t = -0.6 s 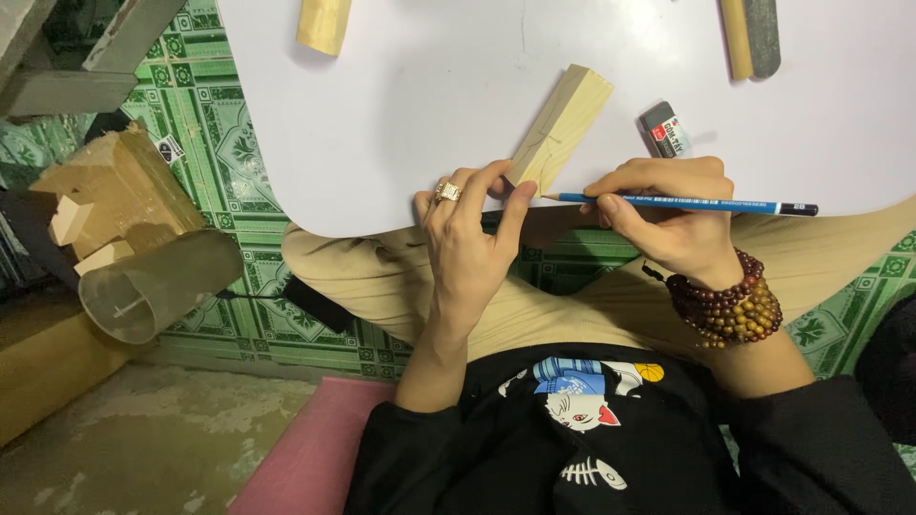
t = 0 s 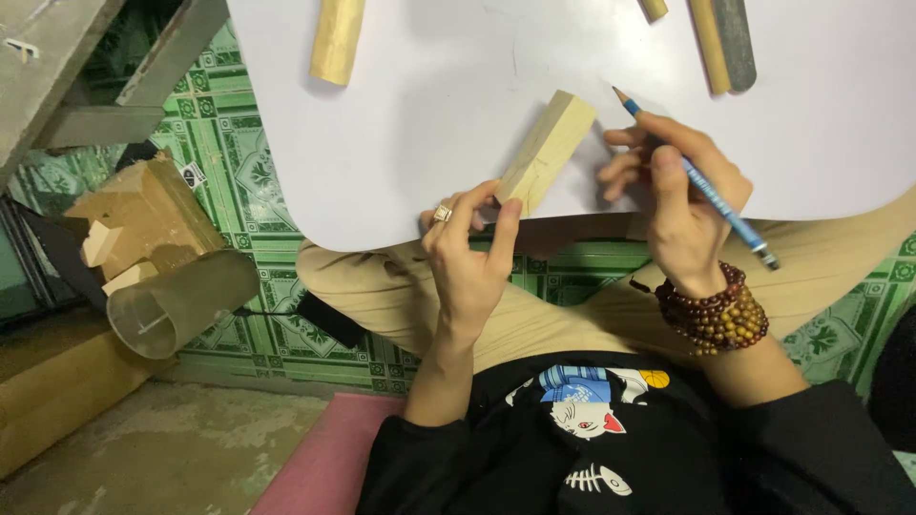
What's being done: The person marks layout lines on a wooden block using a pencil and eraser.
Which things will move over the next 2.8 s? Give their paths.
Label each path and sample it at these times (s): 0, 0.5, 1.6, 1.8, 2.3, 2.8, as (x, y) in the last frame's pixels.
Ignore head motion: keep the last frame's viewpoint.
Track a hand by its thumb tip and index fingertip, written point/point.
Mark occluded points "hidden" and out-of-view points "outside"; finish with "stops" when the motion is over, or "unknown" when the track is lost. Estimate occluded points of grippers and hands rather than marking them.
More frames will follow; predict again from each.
pale wooden block: (545, 153) (524, 210) (528, 207) (512, 192) (531, 176) (514, 165)
blue pencil: (696, 177) (639, 224) (646, 231) (635, 238) (668, 212) (644, 217)
left hand: (519, 204)/(500, 188) (579, 255)/(567, 233) (548, 245)/(529, 193) (530, 226)/(518, 228) (536, 202)/(499, 174) (501, 207)/(489, 172)
right hand: (663, 145)/(634, 116) (588, 224)/(569, 170) (579, 239)/(593, 179) (583, 228)/(600, 176) (644, 186)/(651, 132) (582, 189)/(577, 184)

